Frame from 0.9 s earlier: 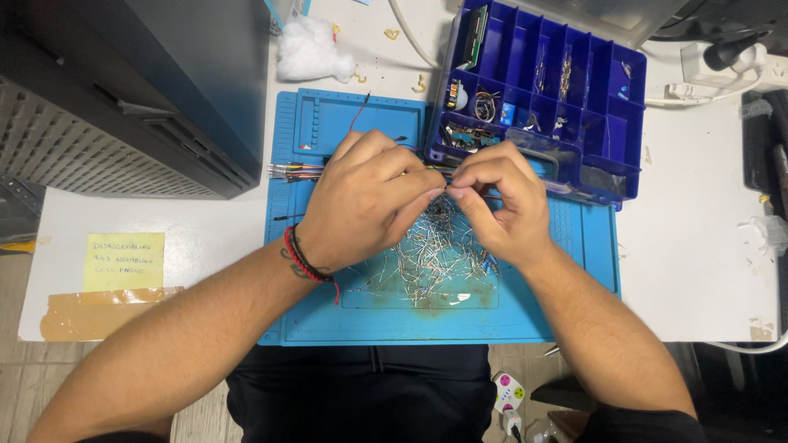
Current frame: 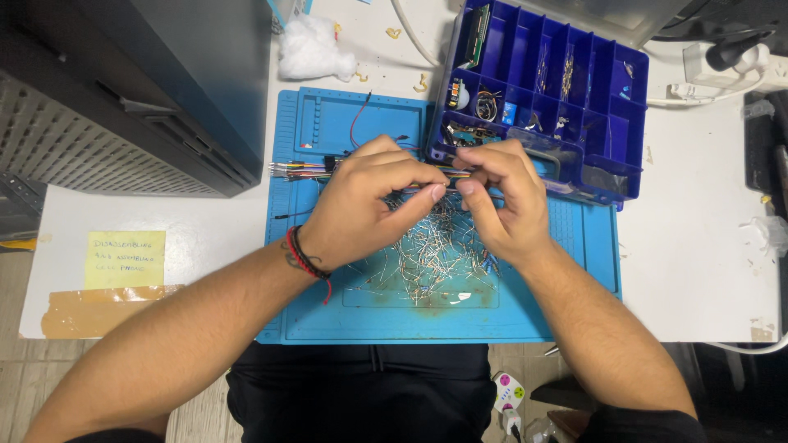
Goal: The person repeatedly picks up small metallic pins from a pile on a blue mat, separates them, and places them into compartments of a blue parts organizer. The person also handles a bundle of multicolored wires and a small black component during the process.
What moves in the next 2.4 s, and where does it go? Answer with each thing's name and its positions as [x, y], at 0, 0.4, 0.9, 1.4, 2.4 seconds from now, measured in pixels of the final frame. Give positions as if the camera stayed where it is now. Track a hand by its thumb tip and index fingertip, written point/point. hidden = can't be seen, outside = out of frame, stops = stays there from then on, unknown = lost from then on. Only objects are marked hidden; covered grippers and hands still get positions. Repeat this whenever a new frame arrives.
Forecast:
left hand: [439, 190]/[450, 187] [439, 190]/[446, 184] [438, 188]/[446, 180] [434, 187]/[444, 179] [430, 178]/[440, 163]
right hand: [470, 178]/[466, 152] [456, 186]/[452, 149] [454, 187]/[454, 143] [429, 208]/[449, 147] [589, 81]/[625, 96]

